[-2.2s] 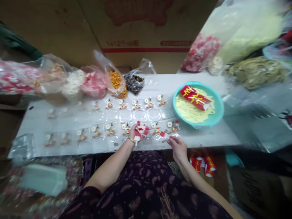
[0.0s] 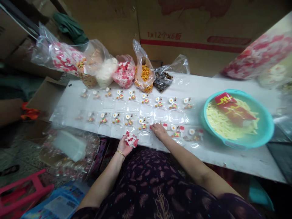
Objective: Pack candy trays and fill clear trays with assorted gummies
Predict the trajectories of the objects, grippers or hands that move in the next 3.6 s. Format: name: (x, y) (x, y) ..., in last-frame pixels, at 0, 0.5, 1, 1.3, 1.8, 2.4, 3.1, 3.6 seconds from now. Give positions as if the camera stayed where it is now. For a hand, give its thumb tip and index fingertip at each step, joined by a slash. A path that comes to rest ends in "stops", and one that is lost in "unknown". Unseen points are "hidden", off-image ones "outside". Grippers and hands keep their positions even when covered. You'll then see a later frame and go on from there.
handful of red and white gummies: (131, 140) (126, 134) (120, 134) (120, 134) (124, 134) (128, 133) (119, 135) (118, 136)
red and white gummy: (151, 127) (152, 124) (152, 124) (152, 123) (148, 123) (147, 120) stops
left hand: (129, 135)/(129, 134) (124, 130)/(125, 129) (118, 129)/(120, 128) (119, 129)/(120, 129) (122, 128)/(124, 129) (128, 128)/(130, 128) (118, 128)/(120, 128) (118, 127)/(123, 129)
right hand: (153, 128)/(151, 127) (154, 124)/(152, 122) (154, 122)/(154, 122) (155, 121)/(155, 121) (151, 126)/(147, 123) (143, 124)/(141, 122) (136, 120)/(133, 119) (117, 130)/(118, 126)

